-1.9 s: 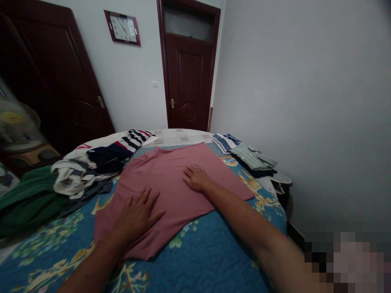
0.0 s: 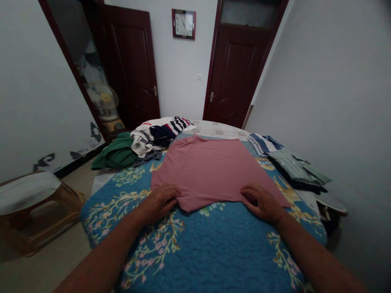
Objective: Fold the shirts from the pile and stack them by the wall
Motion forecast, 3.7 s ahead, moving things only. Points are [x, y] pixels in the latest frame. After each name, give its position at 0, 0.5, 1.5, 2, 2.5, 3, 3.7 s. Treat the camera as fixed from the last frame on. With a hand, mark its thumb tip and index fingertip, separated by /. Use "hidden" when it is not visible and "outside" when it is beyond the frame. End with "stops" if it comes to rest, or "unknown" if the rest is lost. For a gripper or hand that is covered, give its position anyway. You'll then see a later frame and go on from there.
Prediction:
pink shirt: [211, 171] [211, 162] stops
left hand: [177, 200]/[182, 200] [180, 161]/[175, 168] [171, 171]/[174, 162] [168, 164]/[170, 160] [166, 172]/[168, 164] [163, 184]/[157, 183] [174, 172]/[175, 165]
right hand: [244, 201]/[239, 195] [241, 172]/[242, 177] [252, 175]/[252, 179] [263, 178]/[262, 178] [266, 173]/[266, 172] [266, 171]/[265, 172] [264, 170]/[262, 170]

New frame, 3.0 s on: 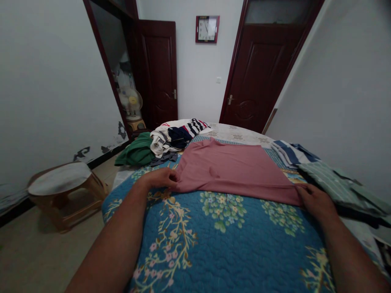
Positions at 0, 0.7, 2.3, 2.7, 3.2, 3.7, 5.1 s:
pink shirt: [231, 168] [231, 169] [230, 165] [230, 164] [229, 169] [228, 178] [236, 177]
left hand: [178, 186]/[172, 185] [190, 175]/[191, 168] [180, 158]/[177, 161] [180, 160]/[181, 158] [175, 165]/[175, 163] [161, 186]/[164, 182] [186, 163]/[187, 160]
right hand: [298, 186]/[295, 187] [295, 185]/[291, 184] [285, 174]/[285, 171] [288, 174]/[285, 171] [296, 185]/[291, 183] [303, 202]/[302, 203] [213, 167]/[215, 169]

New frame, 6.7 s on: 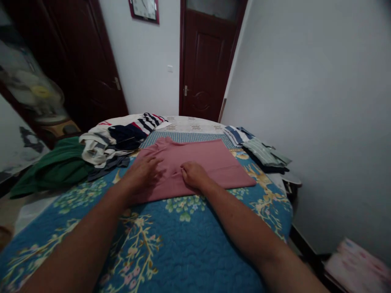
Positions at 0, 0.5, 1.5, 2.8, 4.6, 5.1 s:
right hand: [184, 171]/[181, 168] [232, 165]/[232, 166] [193, 184]/[192, 174] [234, 170]/[240, 166] [238, 168]/[240, 168] [237, 168]/[239, 163]

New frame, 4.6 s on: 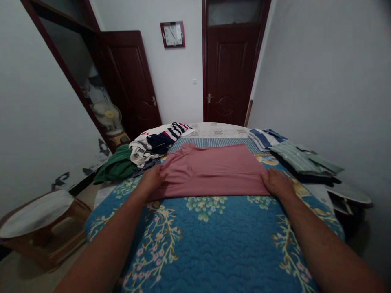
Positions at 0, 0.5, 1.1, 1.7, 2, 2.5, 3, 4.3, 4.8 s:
left hand: [165, 173]/[163, 169] [171, 171]/[170, 169] [172, 168]/[173, 159] [168, 169]/[170, 171] [170, 167]/[172, 167] [171, 177]/[172, 178] [151, 192]/[154, 185] [157, 180]/[158, 173] [156, 187]/[157, 180]
right hand: [263, 173]/[266, 173] [262, 172]/[264, 168] [196, 164]/[195, 159] [195, 166]/[193, 165] [196, 170]/[192, 169] [200, 168]/[195, 169] [181, 186]/[182, 183] [185, 195]/[183, 194] [181, 200]/[180, 199]

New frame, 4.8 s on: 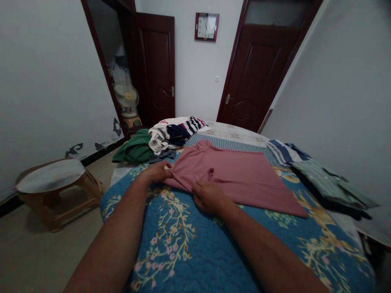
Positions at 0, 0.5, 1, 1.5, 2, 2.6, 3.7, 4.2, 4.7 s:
left hand: [172, 177]/[172, 170] [188, 188]/[197, 178] [193, 184]/[190, 186] [197, 180]/[199, 177] [201, 167]/[203, 162] [200, 169]/[194, 158] [197, 174]/[199, 163] unknown
right hand: [196, 196]/[195, 194] [215, 174]/[211, 161] [217, 174]/[212, 170] [222, 172]/[218, 171] [220, 175]/[214, 174] [211, 165]/[211, 158] [259, 167]/[259, 164] stops

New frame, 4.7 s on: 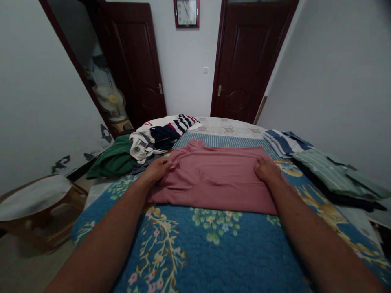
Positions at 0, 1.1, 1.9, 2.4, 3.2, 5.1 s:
left hand: [175, 163]/[172, 168] [162, 166]/[161, 167] [157, 178]/[153, 180] unknown
right hand: [258, 163]/[257, 159] [255, 160]/[256, 158] [209, 176]/[212, 177] [206, 175]/[208, 175] [258, 164]/[260, 162] unknown

